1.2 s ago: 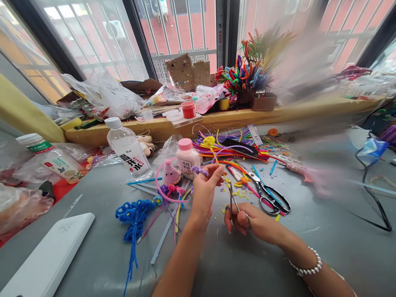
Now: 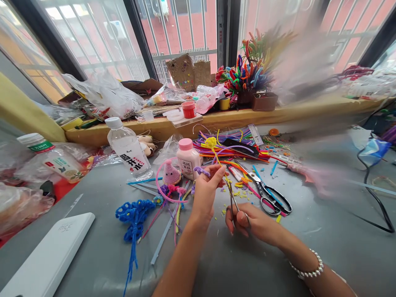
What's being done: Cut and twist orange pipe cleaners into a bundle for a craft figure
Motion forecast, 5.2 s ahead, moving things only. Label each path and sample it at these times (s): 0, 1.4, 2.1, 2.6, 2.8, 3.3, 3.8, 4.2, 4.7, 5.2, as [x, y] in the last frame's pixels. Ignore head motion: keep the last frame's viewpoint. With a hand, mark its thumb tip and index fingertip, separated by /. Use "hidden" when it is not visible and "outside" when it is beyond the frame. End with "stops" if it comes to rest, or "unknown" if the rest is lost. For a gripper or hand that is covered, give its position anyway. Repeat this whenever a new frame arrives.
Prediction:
yellow pipe cleaner figure: [212, 145] [201, 148] [201, 147] [197, 148] [201, 146] [210, 147] [213, 146] [208, 148] stops
left hand: [225, 168]/[223, 169] [220, 167]/[216, 167] [223, 168]/[218, 167] [217, 165]/[214, 167] [218, 167]/[216, 167] [225, 169]/[222, 169] [227, 170]/[224, 171] [225, 169]/[222, 169] stops
right hand: [240, 212]/[234, 235] [235, 211]/[240, 236] [241, 207]/[238, 236] [239, 202]/[241, 228] [243, 206]/[234, 230] [239, 212]/[236, 234] [237, 213]/[238, 236] [238, 210]/[236, 236] [234, 208]/[237, 234] [238, 208]/[235, 238]

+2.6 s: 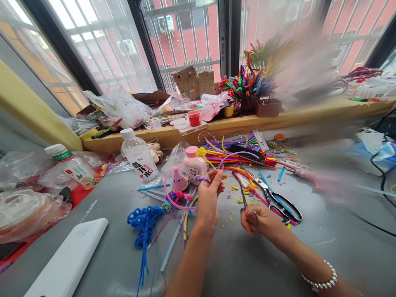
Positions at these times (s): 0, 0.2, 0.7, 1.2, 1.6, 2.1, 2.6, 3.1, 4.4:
yellow pipe cleaner figure: [204, 155] [207, 154] [216, 155] [219, 154] [215, 155] [212, 156] [213, 155] [213, 155] [214, 169]
small metal scissors: [244, 202] [241, 202] [240, 210] [240, 209] [241, 208] [240, 208] [241, 208] [242, 206] [262, 191]
left hand: [223, 172]/[220, 173] [225, 174]/[223, 174] [231, 175]/[229, 176] [234, 176]/[231, 177] [231, 176]/[229, 176] [230, 175]/[227, 175] [232, 176]/[228, 175] [230, 175]/[226, 175] [220, 170]/[217, 165]
right hand: [246, 209]/[249, 236] [250, 213]/[242, 238] [246, 219]/[244, 242] [244, 220]/[246, 244] [245, 217]/[245, 244] [241, 215]/[246, 242] [245, 215]/[243, 246] [243, 213]/[249, 243] [244, 203]/[246, 212]

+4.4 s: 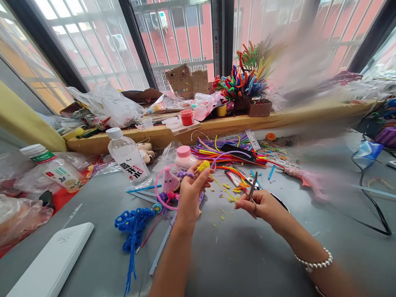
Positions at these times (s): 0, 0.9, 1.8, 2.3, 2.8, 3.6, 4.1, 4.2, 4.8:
yellow pipe cleaner figure: [205, 169] [222, 176] [240, 183] [239, 183] [234, 185] [235, 188] [230, 172] [233, 172] [237, 178]
small metal scissors: [252, 190] [272, 176] [243, 194] [243, 194] [246, 190] [261, 189] [258, 190] [258, 190] [248, 198]
left hand: [211, 170]/[208, 165] [226, 180]/[219, 175] [237, 182]/[235, 182] [237, 182]/[236, 182] [236, 184]/[234, 186] [229, 185]/[234, 185] [224, 175]/[223, 169] [226, 176]/[228, 173] [240, 190]/[238, 193]
right hand: [235, 202]/[237, 211] [266, 177]/[253, 195] [242, 204]/[235, 221] [238, 202]/[241, 225] [239, 196]/[242, 219] [242, 196]/[240, 205] [237, 201]/[239, 207] [237, 201]/[240, 207] [244, 211]/[236, 231]

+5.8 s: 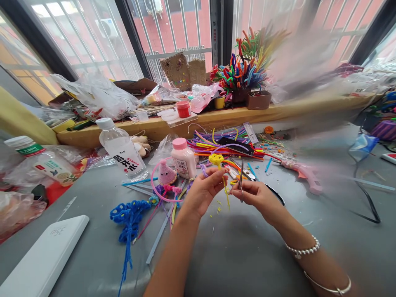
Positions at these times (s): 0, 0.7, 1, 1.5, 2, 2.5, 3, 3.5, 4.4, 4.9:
yellow pipe cleaner figure: [217, 163] [219, 164] [223, 166] [219, 164] [218, 166] [219, 166] [217, 163] [230, 154] [240, 154] [243, 158]
small metal scissors: [241, 181] [243, 180] [243, 182] [236, 190] [233, 200] [235, 200] [234, 192] [252, 179] [241, 190] [242, 191]
left hand: [224, 172]/[221, 174] [227, 174]/[220, 178] [231, 177]/[225, 179] [221, 172]/[221, 171] [220, 172]/[219, 174] [222, 172]/[220, 175] [219, 169]/[218, 168] [228, 174]/[231, 172] [236, 178]/[234, 184] [237, 182]/[235, 188]
right hand: [231, 193]/[233, 198] [235, 191]/[233, 197] [233, 198]/[241, 203] [235, 200]/[235, 214] [257, 220]/[238, 238] [249, 216]/[242, 235] [235, 205]/[237, 222] [233, 188]/[233, 196] [242, 197]/[230, 209] [244, 199]/[230, 213]

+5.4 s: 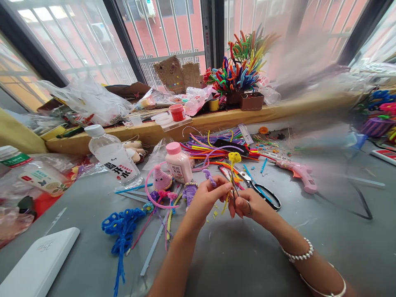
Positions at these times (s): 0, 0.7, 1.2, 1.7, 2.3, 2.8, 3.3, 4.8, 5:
right hand: [236, 200]/[234, 220] [238, 197]/[235, 221] [234, 197]/[236, 218] [236, 197]/[236, 219] [233, 195]/[240, 215] [228, 198]/[242, 216] [237, 197]/[233, 212] [230, 196]/[238, 215] [228, 197]/[237, 214]

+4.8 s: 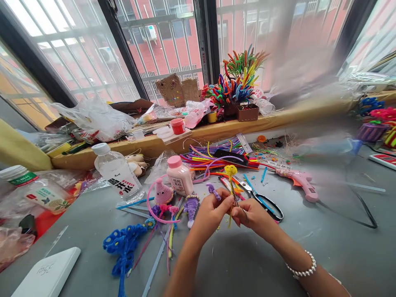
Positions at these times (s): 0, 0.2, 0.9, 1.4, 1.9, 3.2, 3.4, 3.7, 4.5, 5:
yellow pipe cleaner figure: [231, 174] [230, 174] [229, 177] [229, 176] [229, 179] [228, 178] [229, 176] [225, 173] [221, 171] [228, 175]
left hand: [235, 198]/[231, 206] [234, 197]/[229, 204] [232, 194]/[230, 204] [231, 192]/[230, 201] [229, 192]/[228, 200] [226, 194]/[227, 202] [227, 192]/[228, 199] [225, 188]/[227, 192] [218, 186]/[219, 192] [226, 190]/[224, 197]
right hand: [231, 209]/[241, 228] [229, 210]/[239, 227] [230, 211]/[237, 231] [227, 211]/[239, 229] [231, 213]/[234, 234] [228, 210]/[237, 232] [228, 212]/[234, 233] [229, 214]/[232, 233] [228, 209]/[232, 225] [230, 216]/[231, 229]

